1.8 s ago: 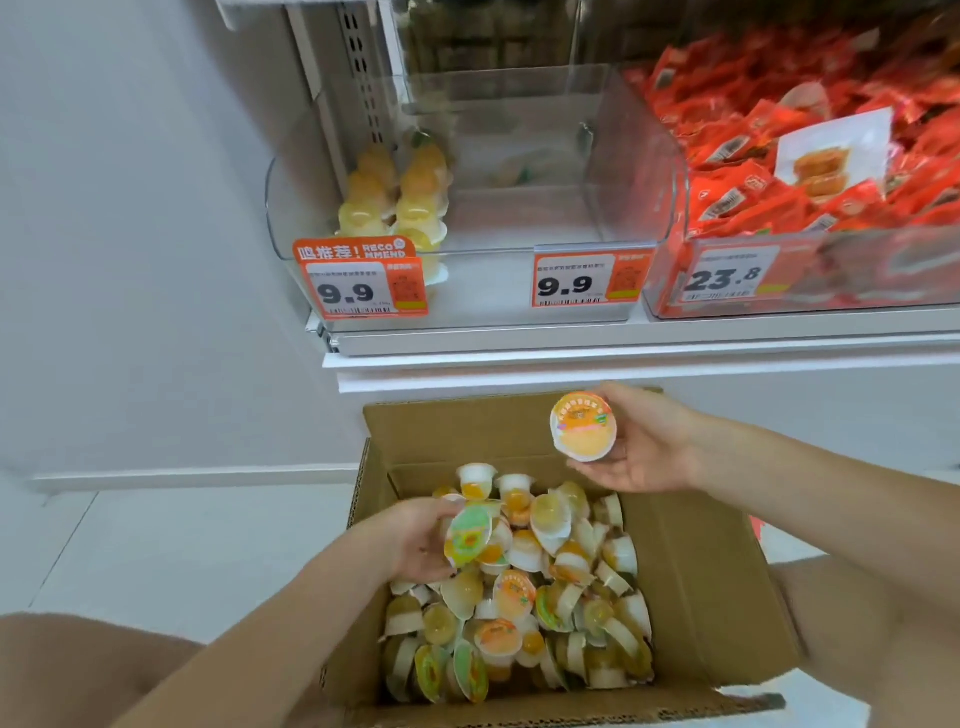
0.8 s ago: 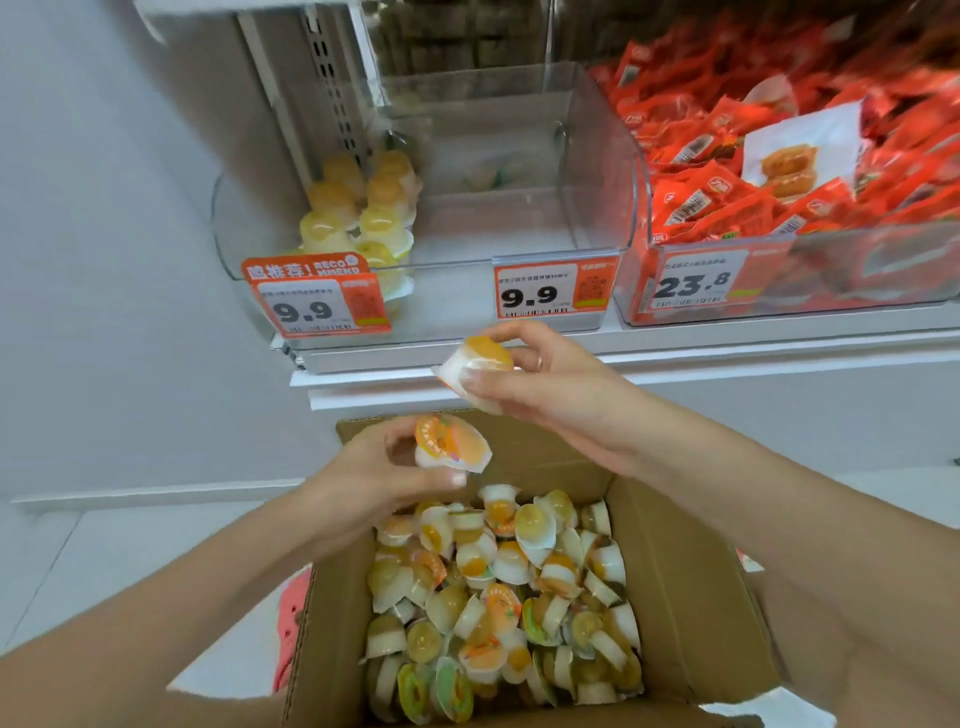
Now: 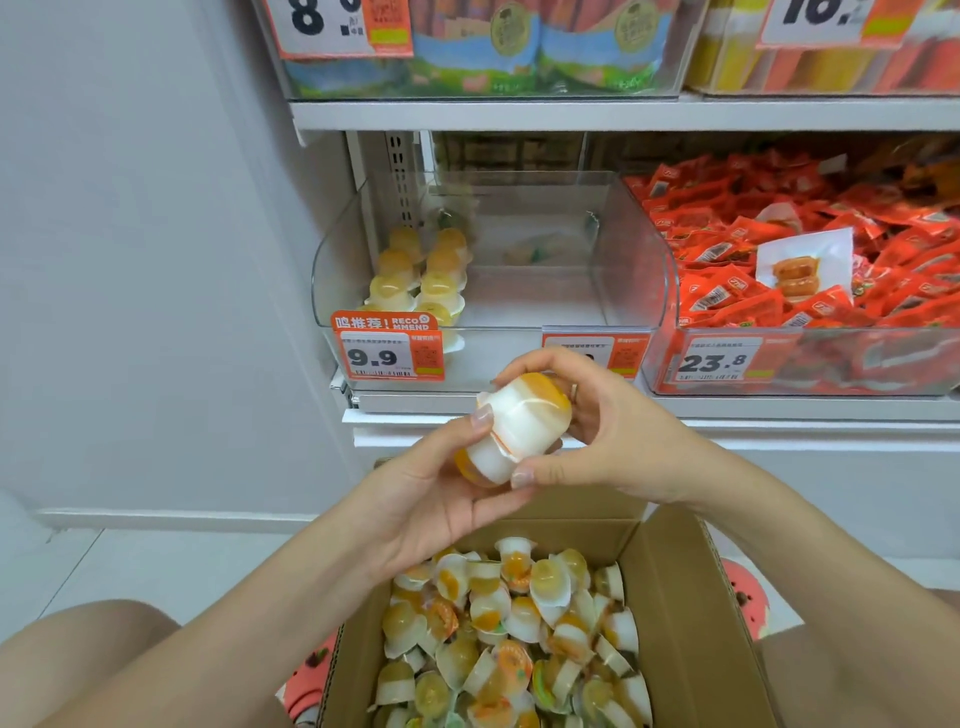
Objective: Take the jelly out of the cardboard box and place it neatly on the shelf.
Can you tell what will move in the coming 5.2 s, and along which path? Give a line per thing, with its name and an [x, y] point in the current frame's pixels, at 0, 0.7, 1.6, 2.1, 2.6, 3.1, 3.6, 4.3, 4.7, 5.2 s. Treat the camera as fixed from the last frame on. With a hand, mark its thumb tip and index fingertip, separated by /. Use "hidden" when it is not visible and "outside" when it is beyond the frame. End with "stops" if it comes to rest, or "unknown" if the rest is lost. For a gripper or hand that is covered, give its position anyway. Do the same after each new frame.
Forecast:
orange-lidded jelly cup: [531, 411] [512, 257] [501, 249] stops
orange-lidded jelly cup: [487, 455] [474, 290] hidden hidden hidden hidden [496, 270] stops
orange-lidded jelly cup: hidden hidden hidden hidden hidden hidden [424, 537] [452, 567] [455, 568] [449, 551]
left hand: [510, 432]/[543, 418] [452, 297]/[464, 318] [376, 302]/[352, 308] [377, 302]/[351, 309] [378, 303]/[352, 308] [376, 306]/[351, 308] [394, 408]/[385, 407] [470, 583]/[433, 580] [463, 571]/[445, 589] [441, 553]/[462, 566]
right hand: [510, 483]/[499, 389] [477, 302]/[486, 259] [485, 272]/[505, 250] [485, 271]/[504, 255] [482, 265]/[498, 252] [478, 269]/[510, 250] [572, 360]/[564, 341] [532, 573]/[540, 550] [507, 544]/[526, 562] [506, 563]/[524, 549]

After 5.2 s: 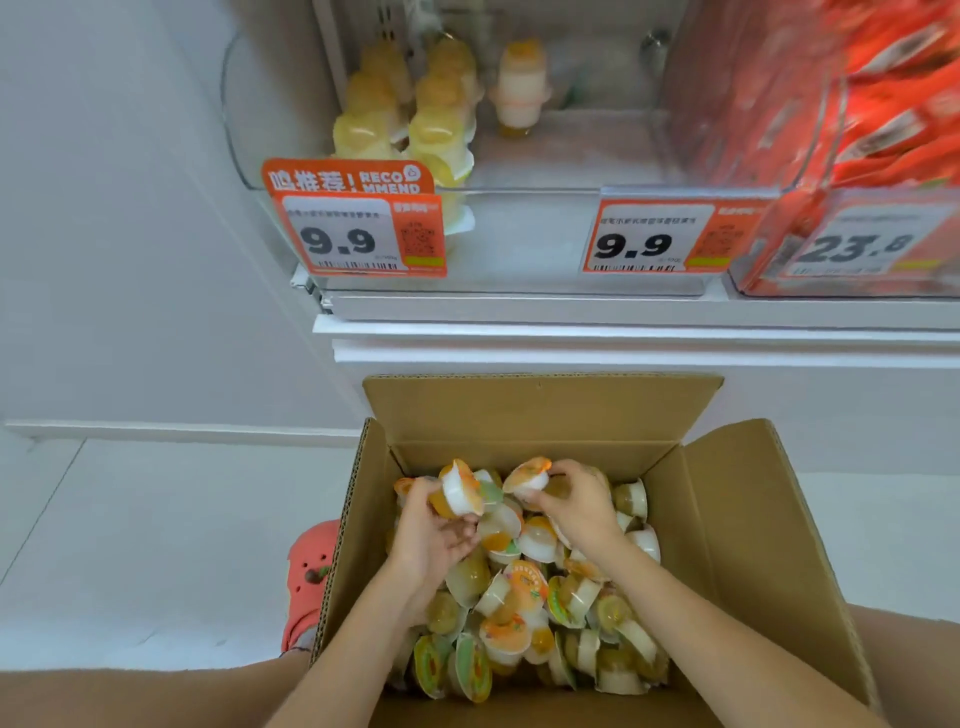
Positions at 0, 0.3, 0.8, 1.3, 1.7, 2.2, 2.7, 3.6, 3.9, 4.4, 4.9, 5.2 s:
orange-lidded jelly cup: [458, 489] [466, 456] [539, 370] [539, 389] [608, 220] [522, 105] [508, 117] [501, 126] stops
orange-lidded jelly cup: [530, 479] [545, 439] [646, 351] [607, 336] [679, 216] [540, 80] [528, 98] [516, 104] stops
left hand: [447, 484]/[473, 498] [454, 424]/[487, 457] [527, 312]/[579, 368] [581, 299]/[610, 324] [523, 196]/[606, 309] [457, 256]/[440, 264] [467, 267]/[440, 266] [478, 279]/[448, 276] [476, 280]/[449, 263] [481, 287]/[449, 262] [480, 288]/[452, 268] [480, 290]/[454, 273]
right hand: [521, 488]/[541, 471] [548, 469]/[551, 428] [605, 406]/[609, 299] [579, 396]/[549, 265] [595, 307]/[602, 163] [517, 130]/[536, 96] [507, 122]/[523, 107] [501, 141]/[518, 86] [509, 147]/[522, 90] [503, 146]/[512, 90] [497, 142]/[512, 82] [495, 136]/[512, 79]

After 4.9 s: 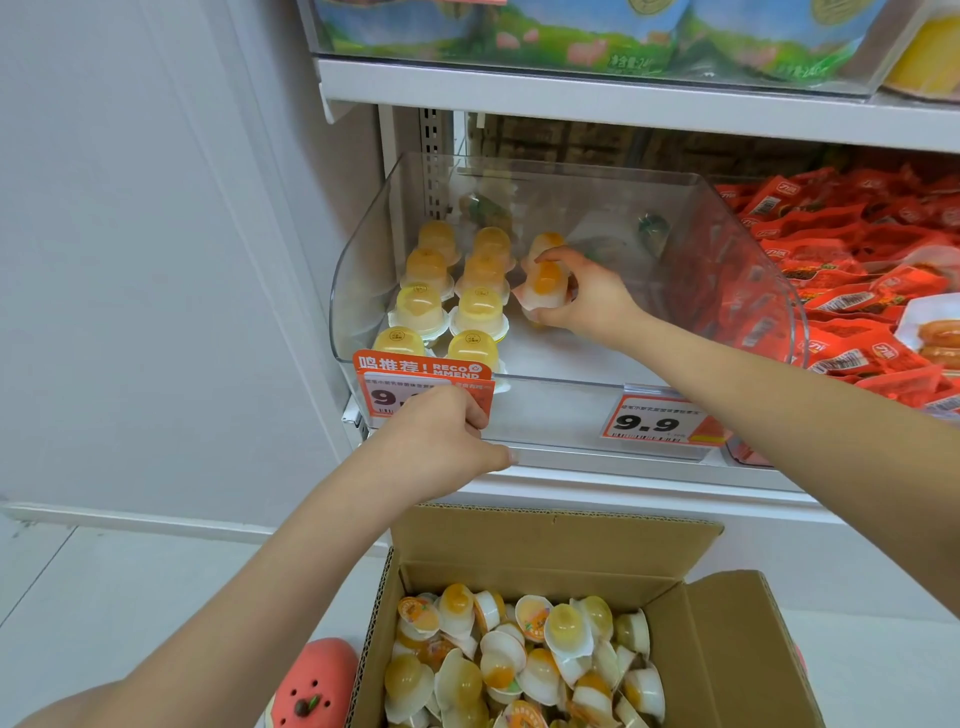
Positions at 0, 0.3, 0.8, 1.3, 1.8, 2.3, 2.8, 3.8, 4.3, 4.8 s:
orange-lidded jelly cup: [546, 245] [546, 245] [546, 245] [546, 245] [546, 245] [546, 245] [547, 253] hidden hidden [645, 295]
orange-lidded jelly cup: [544, 280] [544, 280] [544, 280] [544, 280] [544, 280] [544, 280] hidden hidden hidden [644, 318]
orange-lidded jelly cup: [537, 311] [539, 312] [554, 300] hidden hidden hidden hidden hidden hidden hidden
orange-lidded jelly cup: [545, 282] [546, 282] [569, 266] [632, 257] [633, 259] [626, 261] [644, 258] stops
right hand: [528, 310]/[542, 263] [527, 306]/[542, 263] [550, 291]/[570, 242] [618, 256]/[637, 249] [641, 272]/[651, 230] [619, 275]/[647, 219] [524, 280]/[544, 223] unknown

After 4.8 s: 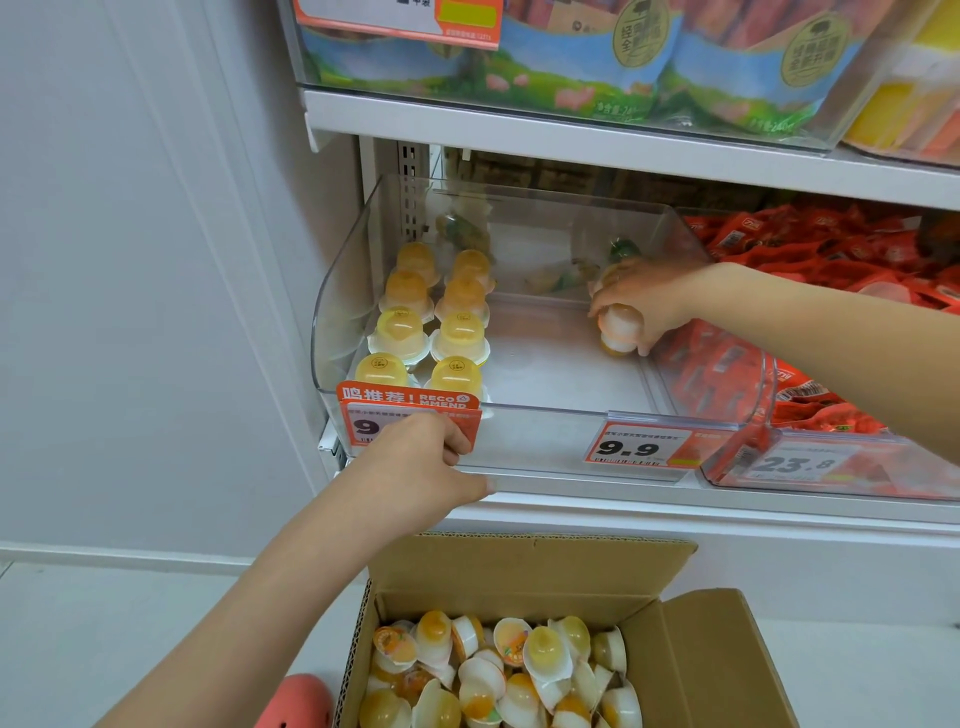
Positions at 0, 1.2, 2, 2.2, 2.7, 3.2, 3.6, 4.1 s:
green-lidded jelly cup: hidden hidden [560, 638] [593, 649] [620, 664] [540, 303] hidden hidden
green-lidded jelly cup: [545, 651] [544, 651] [629, 587] [641, 600] [660, 585] [559, 271] [527, 280] [525, 276]
left hand: [499, 475]/[472, 434] [442, 727]/[457, 667] [554, 607]/[605, 607] [620, 604]/[648, 578] [678, 658]/[679, 582] [388, 408]/[367, 393] [400, 388]/[378, 395] [406, 383]/[383, 381]
right hand: [622, 327]/[593, 298] [538, 660]/[536, 607] [621, 605]/[603, 525] [627, 651]/[612, 539] [638, 687]/[619, 508] [526, 304]/[559, 249] [511, 298]/[536, 268] [508, 297]/[541, 266]

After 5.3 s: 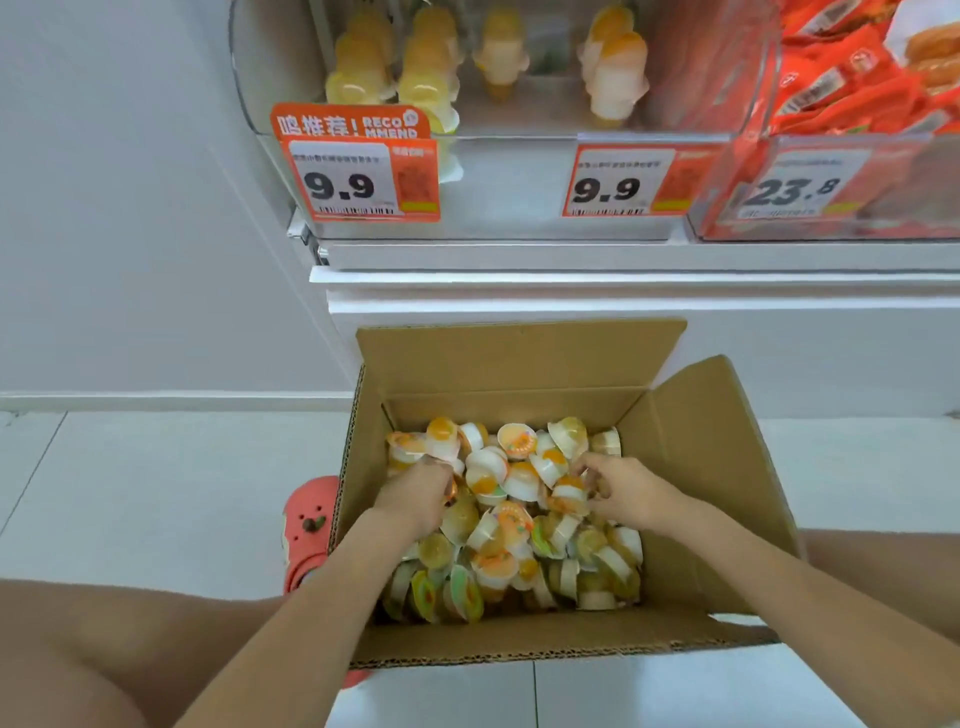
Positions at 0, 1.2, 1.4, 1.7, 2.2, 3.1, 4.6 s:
green-lidded jelly cup: hidden [505, 530] [514, 475] [506, 317] [480, 220] [520, 167] [500, 108]
green-lidded jelly cup: hidden [567, 548] [564, 486] [607, 301] [559, 161] [596, 90] [500, 59]
left hand: [437, 500]/[444, 492] [513, 545]/[497, 502] [533, 496]/[509, 439] [532, 375]/[509, 276] [585, 236]/[513, 112] [550, 196]/[477, 21] [398, 181]/[382, 169]
right hand: [582, 500]/[569, 477] [562, 561]/[566, 527] [553, 487]/[553, 465] [601, 326]/[587, 270] [571, 186]/[535, 132] [546, 139]/[558, 78] [480, 92]/[505, 33]

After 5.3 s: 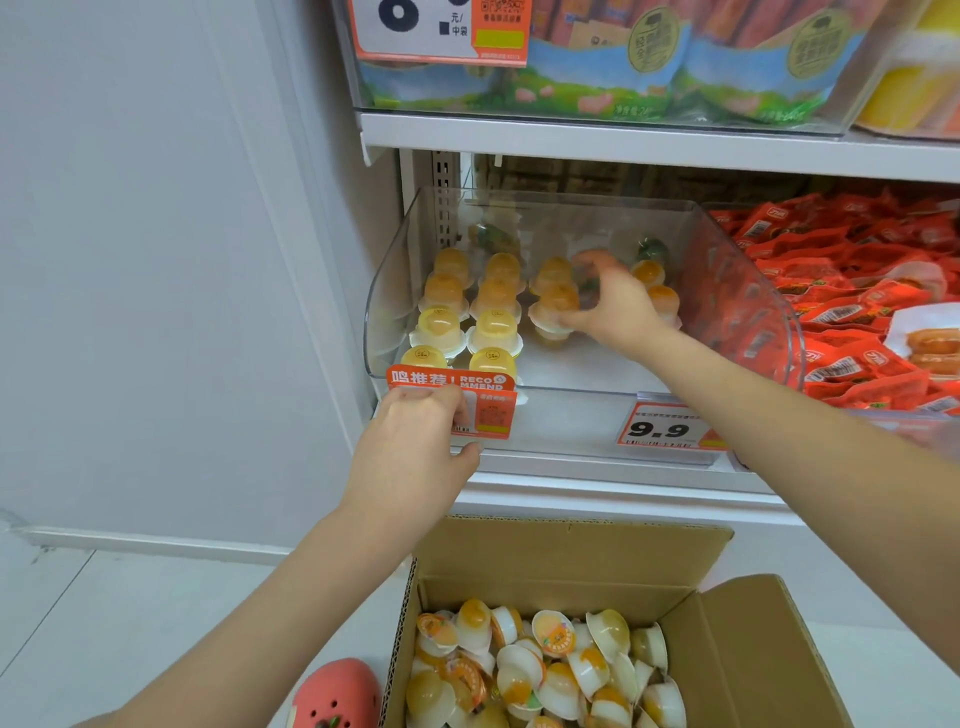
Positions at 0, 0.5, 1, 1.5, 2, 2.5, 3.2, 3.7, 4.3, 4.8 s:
green-lidded jelly cup: hidden hidden hidden hidden [503, 651] [588, 569] [602, 332] hidden hidden [562, 378]
green-lidded jelly cup: outside outside outside outside [596, 700] [661, 570] [655, 315] [554, 346] [556, 337] [566, 351]
left hand: [479, 427]/[467, 406] [499, 650]/[504, 634] outside/[469, 725] outside/[492, 681] [501, 624]/[520, 640] [629, 534]/[645, 536] [544, 407]/[533, 443] [516, 441]/[500, 437] [524, 446]/[498, 444] [538, 532]/[531, 514]
right hand: [547, 315]/[573, 263] [655, 625]/[649, 596] outside/[596, 725] outside/[584, 724] outside/[573, 665] [624, 604]/[625, 521] [599, 349]/[618, 290] [541, 372]/[544, 323] [545, 378]/[548, 315] [642, 489]/[635, 476]

